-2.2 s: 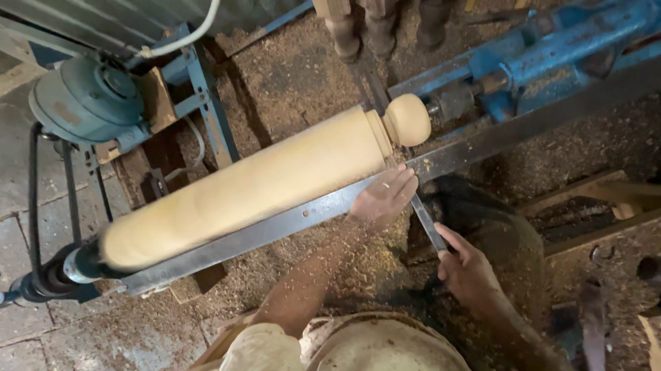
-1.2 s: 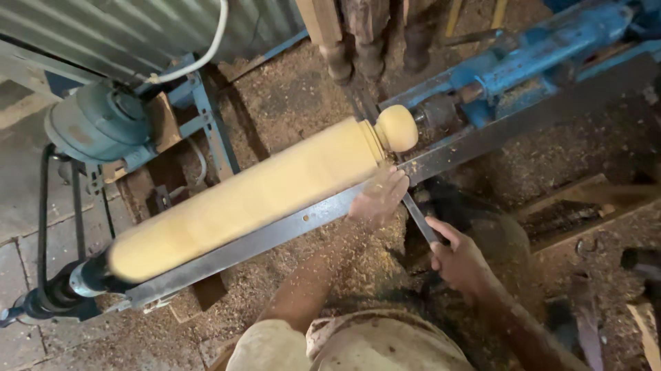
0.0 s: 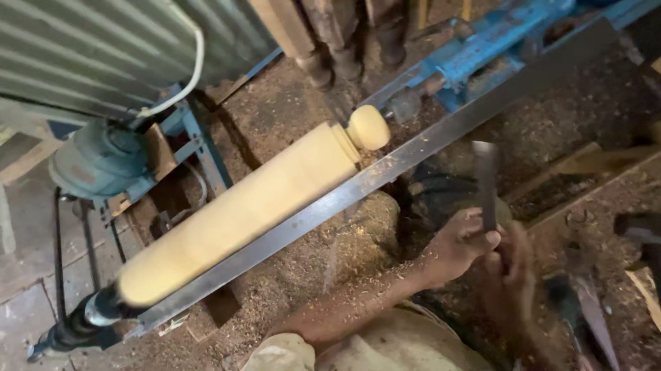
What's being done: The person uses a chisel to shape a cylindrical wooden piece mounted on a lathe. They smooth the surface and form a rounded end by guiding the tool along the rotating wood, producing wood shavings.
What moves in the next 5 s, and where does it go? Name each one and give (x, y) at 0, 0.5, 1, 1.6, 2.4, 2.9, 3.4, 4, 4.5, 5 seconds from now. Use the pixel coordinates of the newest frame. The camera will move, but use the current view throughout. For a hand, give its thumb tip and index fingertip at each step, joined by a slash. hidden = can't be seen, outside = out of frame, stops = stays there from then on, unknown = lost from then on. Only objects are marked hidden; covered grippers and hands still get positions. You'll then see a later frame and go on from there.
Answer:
flat steel chisel: (489, 211) (506, 243) (421, 209) (412, 200) (406, 204) (405, 205) (403, 206) (401, 207) (399, 207) (394, 210)
left hand: (497, 236)/(494, 226) (438, 235)/(437, 214) (390, 195)/(406, 170) (389, 185)/(395, 163) (386, 182)/(390, 165) stops
right hand: (494, 254)/(519, 227) (509, 270)/(504, 272) (430, 227)/(426, 215) (420, 221)/(419, 199) (411, 223)/(412, 201) (410, 224)/(412, 200) (406, 222)/(408, 200) (404, 223)/(408, 200) (402, 225)/(405, 203) (396, 227)/(400, 205)

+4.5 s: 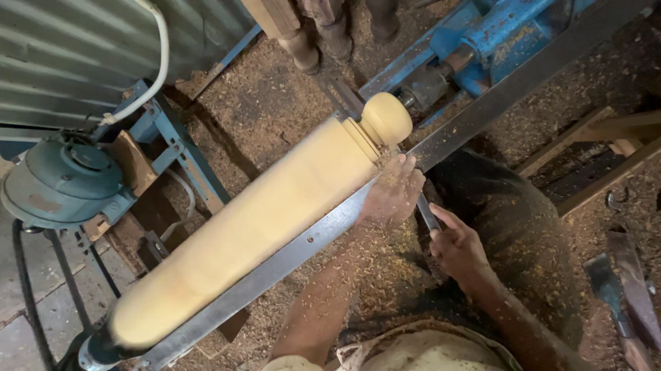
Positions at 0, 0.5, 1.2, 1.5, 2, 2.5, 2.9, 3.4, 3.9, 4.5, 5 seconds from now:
flat steel chisel: (429, 216) (423, 220) (418, 224) (417, 225) (414, 225) (412, 224) (415, 222) (427, 216) (443, 212) (447, 203) (455, 196)
left hand: (415, 188)/(416, 173) (416, 188)/(415, 175) (410, 199)/(415, 175) (409, 199)/(414, 176) (410, 197)/(414, 174) (411, 193)/(414, 172) (412, 191)/(417, 168) (419, 189)/(423, 169) (422, 193)/(428, 167) (422, 189)/(430, 164) (421, 186)/(438, 162)
right hand: (433, 235)/(432, 209) (426, 238)/(427, 212) (417, 241)/(419, 217) (417, 241)/(418, 218) (413, 243)/(415, 218) (410, 241)/(415, 215) (412, 238)/(415, 214) (432, 234)/(431, 213) (450, 228)/(444, 206) (461, 223)/(452, 201) (472, 216)/(461, 196)

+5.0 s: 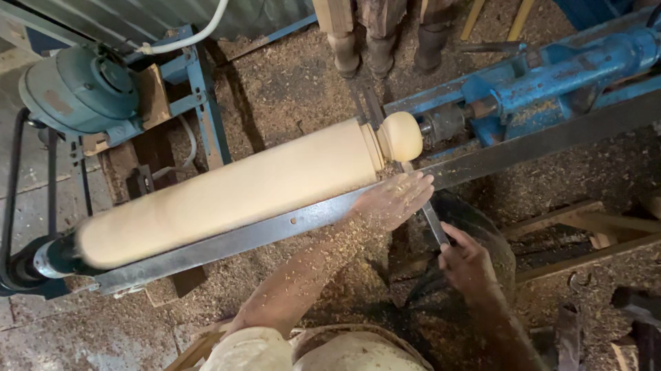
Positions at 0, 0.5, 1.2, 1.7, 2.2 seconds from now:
flat steel chisel: (435, 224) (447, 219) (436, 224) (428, 227) (454, 207)
right hand: (444, 247)/(440, 226) (459, 239)/(453, 216) (445, 248)/(442, 225) (436, 252)/(434, 229) (469, 227)/(462, 206)

